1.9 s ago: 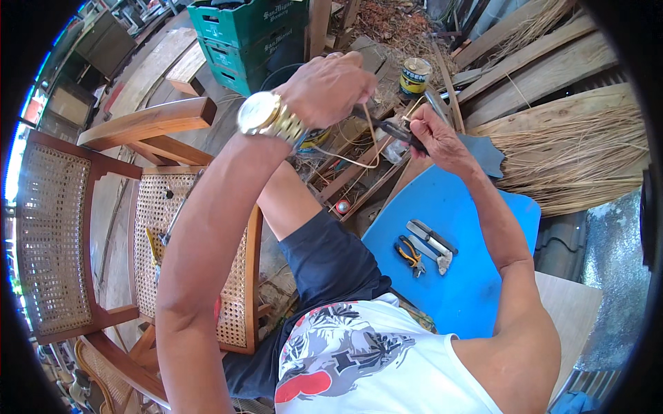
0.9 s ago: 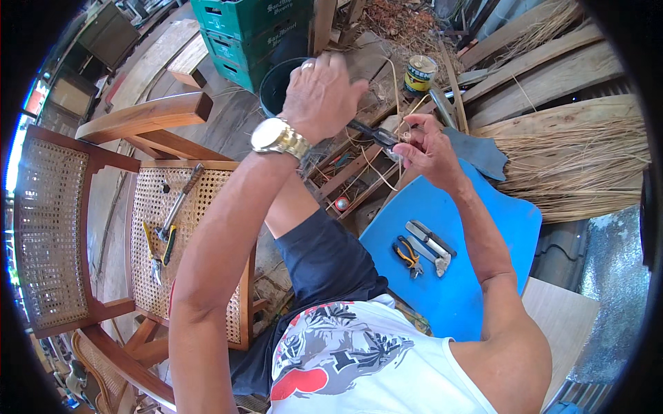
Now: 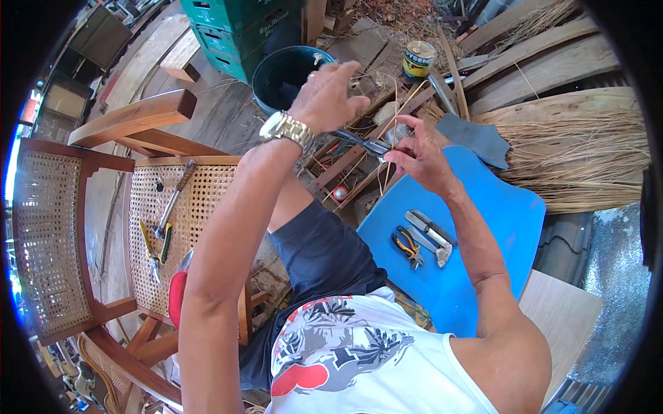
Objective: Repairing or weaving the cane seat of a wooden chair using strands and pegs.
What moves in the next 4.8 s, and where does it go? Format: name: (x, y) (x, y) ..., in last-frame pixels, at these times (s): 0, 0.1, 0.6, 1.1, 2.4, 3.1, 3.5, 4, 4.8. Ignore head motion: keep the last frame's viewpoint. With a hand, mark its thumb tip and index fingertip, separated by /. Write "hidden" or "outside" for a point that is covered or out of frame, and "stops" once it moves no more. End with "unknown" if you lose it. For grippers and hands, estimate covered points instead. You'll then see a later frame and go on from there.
black metal spokeshave: (373, 146) (374, 147) (381, 137) (374, 127) (362, 131) (354, 138) (355, 124) (414, 81) (342, 136)
long thin cane strand: (396, 112) (396, 114) (392, 119) (375, 146) (389, 119) (379, 127) (359, 127) (308, 174) (360, 113)
left hand: (357, 86)/(355, 62) (356, 96)/(352, 79) (328, 126)/(317, 132) (368, 162)/(367, 168) (365, 145)/(365, 151) (362, 150)/(358, 157) (351, 139)/(341, 151) (203, 296)/(202, 315) (346, 143)/(334, 156)
right hand: (388, 157)/(396, 123) (389, 157)/(398, 125) (390, 144)/(398, 134) (385, 124)/(385, 130) (373, 138)/(373, 143) (364, 136)/(371, 148) (360, 116)/(371, 129) (412, 66)/(416, 78) (348, 126)/(360, 140)

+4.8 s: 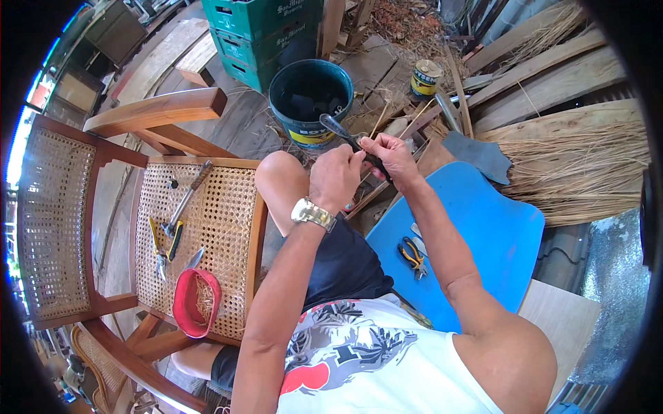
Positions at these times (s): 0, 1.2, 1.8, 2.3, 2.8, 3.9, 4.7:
black metal spokeshave: (357, 147) (354, 133) (407, 108) (377, 118) (359, 137) (415, 127) (395, 136)
long thin cane strand: (376, 126) (367, 123) (328, 204) (350, 168) (375, 120) (322, 108) (334, 155)
left hand: (362, 153)/(350, 165) (357, 145)/(351, 156) (233, 310)/(230, 319) (265, 233)/(238, 194) (364, 142)/(352, 156) (310, 175)/(312, 164) (397, 149)/(393, 152)
right hand: (364, 138)/(375, 152) (363, 130)/(374, 145) (413, 97)/(414, 108) (384, 115)/(394, 130) (367, 130)/(375, 144) (427, 121)/(427, 125) (407, 138)/(402, 141)

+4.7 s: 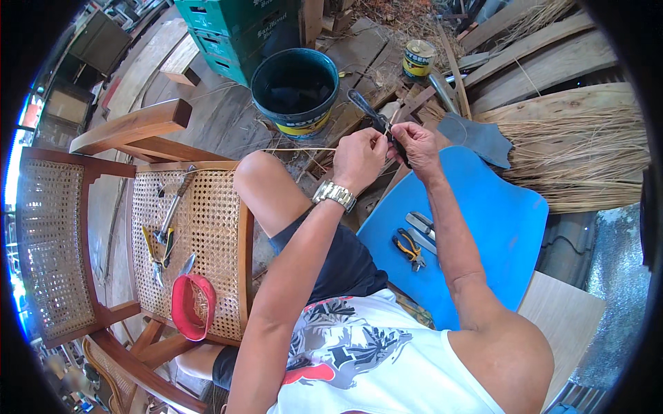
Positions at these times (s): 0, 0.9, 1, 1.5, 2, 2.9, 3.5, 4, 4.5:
black metal spokeshave: (381, 124) (364, 138) (368, 134) (420, 84) (414, 110) (386, 109) (464, 163) (453, 199) (452, 202)
long thin cane strand: (316, 149) (307, 161) (307, 162) (259, 273) (93, 282) (284, 84) (280, 48) (280, 113) (270, 248)
left hand: (383, 139)/(380, 142) (368, 145)/(361, 151) (365, 150)/(357, 157) (210, 313)/(212, 322) (139, 315)/(139, 306) (381, 131)/(363, 111) (362, 62)/(355, 53) (255, 155)/(263, 153) (239, 268)/(241, 262)
right hand: (394, 126)/(389, 129) (371, 133)/(381, 147) (375, 128)/(386, 142) (422, 72)/(426, 84) (421, 98)/(423, 106) (403, 104)/(399, 118) (476, 155)/(472, 165) (468, 190)/(472, 190) (303, 238)/(297, 230)

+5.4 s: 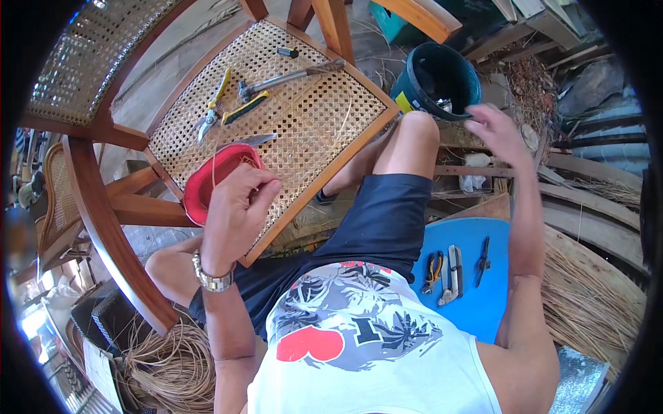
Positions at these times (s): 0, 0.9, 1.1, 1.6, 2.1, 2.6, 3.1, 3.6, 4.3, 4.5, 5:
long thin cane strand: (214, 166) (396, 169) (385, 152) (389, 160) (396, 170) (316, 254) (369, 225) (470, 149) (364, 225) (339, 222) (329, 195)
left hand: (277, 186)/(274, 182) (275, 188)/(273, 184) (260, 188)/(260, 182) (261, 186)/(253, 185) (220, 182)/(216, 176) (183, 222)/(195, 203) (195, 286)/(197, 280) (167, 313)/(172, 314) (342, 236)/(342, 242) (314, 240)/(314, 245) (255, 255)/(256, 261)
right hand: (473, 125)/(471, 114) (491, 169)/(489, 167) (518, 137)/(518, 136) (536, 153)/(534, 154) (587, 165)/(587, 169) (527, 153)/(526, 151) (478, 173)/(476, 175) (504, 154)/(506, 157) (395, 239)/(368, 207) (364, 217)/(359, 210) (416, 133)/(421, 135)

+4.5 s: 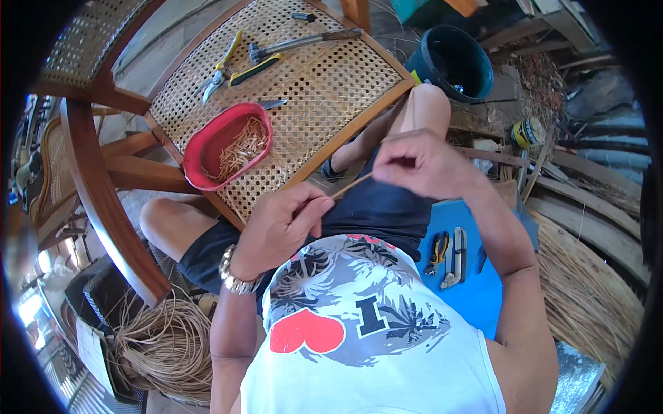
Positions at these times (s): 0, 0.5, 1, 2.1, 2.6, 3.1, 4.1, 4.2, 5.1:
black metal spokeshave: (483, 257) (483, 257) (483, 257) (483, 257) (483, 257) (483, 257) (483, 257) (483, 257) (506, 244)
long thin cane strand: (351, 186) (342, 157) (401, 102) (416, 142) (434, 145) (423, 159) (429, 148) (424, 145) (472, 142)
left hand: (323, 205)/(323, 211) (257, 220)/(258, 228) (261, 194)/(265, 199) (267, 194)/(268, 198) (283, 194)/(283, 200) (380, 183)/(376, 185) (379, 174)/(376, 173) (372, 171)/(369, 168) (443, 167)/(438, 165)
right hand: (378, 183)/(372, 175) (435, 102)/(439, 105) (545, 50)/(549, 56) (573, 119)/(577, 124) (587, 131)/(591, 133) (544, 197)/(545, 200) (488, 249)/(488, 252) (483, 249)/(483, 251) (510, 245)/(510, 248)

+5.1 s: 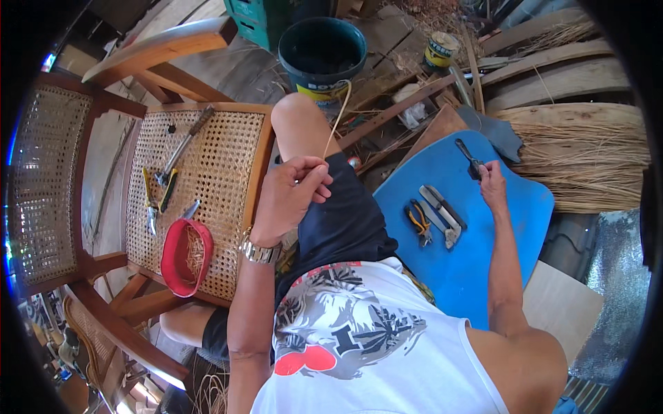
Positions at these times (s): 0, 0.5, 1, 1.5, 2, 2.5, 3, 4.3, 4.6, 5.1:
black metal spokeshave: (476, 168) (402, 142) (388, 138) (387, 134) (366, 127) (352, 126) (357, 131) (422, 61) (345, 106) (397, 86)
long thin cane strand: (338, 122) (418, 131) (408, 121) (408, 114) (396, 111) (380, 111) (382, 102) (355, 170) (330, 136) (357, 140)
left hand: (324, 166)/(328, 164) (404, 161)/(399, 160) (394, 151)/(393, 159) (390, 150)/(389, 154) (371, 143)/(371, 150) (353, 146)/(350, 142) (364, 143)/(366, 155) (294, 273)/(285, 281) (310, 195)/(272, 158) (312, 205)/(305, 214)
right hand: (483, 165)/(486, 166) (418, 146)/(417, 154) (396, 148)/(402, 146) (395, 138)/(400, 146) (375, 131)/(382, 140) (363, 129)/(371, 139) (369, 134)/(377, 142) (427, 53)/(434, 68) (355, 99)/(370, 115) (402, 75)/(409, 89)

